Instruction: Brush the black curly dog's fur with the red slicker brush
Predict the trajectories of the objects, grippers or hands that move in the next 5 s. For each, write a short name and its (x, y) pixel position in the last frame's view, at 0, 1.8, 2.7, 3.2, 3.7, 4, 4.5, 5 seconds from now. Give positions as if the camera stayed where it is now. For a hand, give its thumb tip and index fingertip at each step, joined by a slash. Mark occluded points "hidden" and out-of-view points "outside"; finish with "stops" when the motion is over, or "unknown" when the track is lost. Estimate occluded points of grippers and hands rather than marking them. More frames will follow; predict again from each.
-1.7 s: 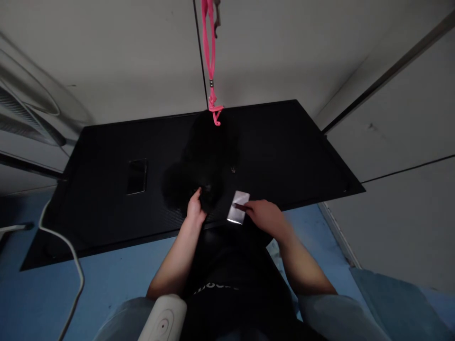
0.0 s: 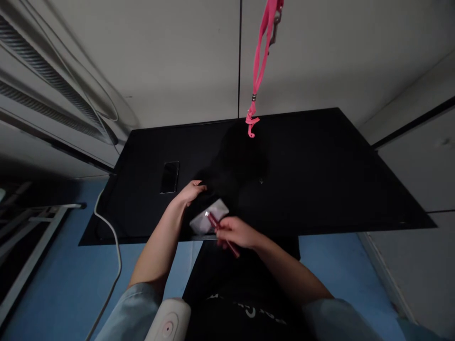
red-handled slicker brush: (211, 219) (226, 213) (244, 238) (241, 228) (239, 208) (229, 217) (223, 226) (216, 213)
left hand: (209, 189)/(207, 191) (217, 201)/(214, 203) (228, 200)/(225, 198) (231, 201)/(232, 201) (226, 200)/(229, 203) (219, 199)/(221, 199) (211, 198)/(210, 199) unknown
right hand: (216, 226)/(218, 228) (220, 238)/(222, 241) (246, 248)/(250, 255) (247, 239)/(246, 244) (240, 228)/(239, 230) (233, 233)/(233, 236) (223, 237)/(226, 241) (215, 236)/(218, 238)

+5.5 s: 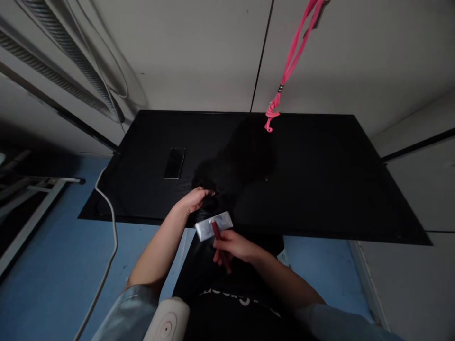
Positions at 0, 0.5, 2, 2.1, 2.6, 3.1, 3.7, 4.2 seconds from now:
red-handled slicker brush: (215, 227) (225, 197) (225, 194) (217, 226) (223, 228) (250, 223) (234, 186) (248, 202)
black curly dog: (238, 165) (236, 158) (241, 159) (241, 166) (241, 161) (244, 164) (243, 162) (257, 170)
left hand: (215, 193)/(212, 192) (215, 193)/(211, 192) (212, 180)/(210, 186) (213, 181)/(212, 186) (214, 178)/(211, 178) (217, 177)/(213, 179) (217, 173)/(214, 172) (243, 184)/(233, 184)
right hand: (211, 234)/(216, 237) (218, 225)/(219, 227) (224, 212)/(223, 216) (221, 225)/(220, 229) (230, 243)/(230, 248) (253, 224)/(255, 233) (247, 200)/(244, 204) (254, 225)/(250, 220)

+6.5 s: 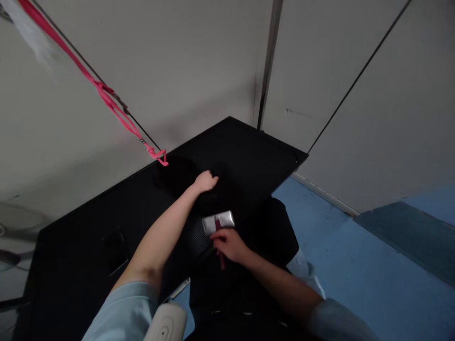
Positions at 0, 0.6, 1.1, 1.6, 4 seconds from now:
red-handled slicker brush: (218, 224) (222, 201) (221, 187) (208, 196) (239, 213)
right hand: (214, 236)/(206, 233) (215, 223)/(209, 220) (221, 195)/(219, 196) (221, 197)/(220, 197) (251, 222)/(236, 221)

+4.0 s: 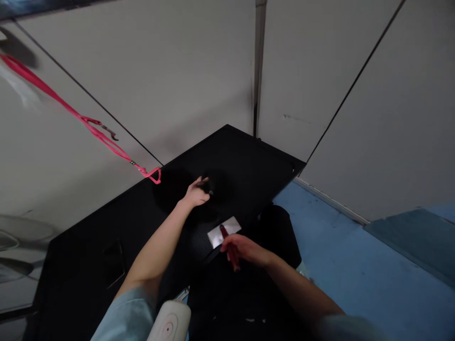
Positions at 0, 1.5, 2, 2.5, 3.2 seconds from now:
red-handled slicker brush: (225, 234) (217, 224) (211, 205) (221, 214) (214, 205)
right hand: (234, 245)/(223, 241) (214, 230)/(208, 228) (218, 225)/(209, 224) (220, 225)/(212, 225) (213, 229)/(206, 227)

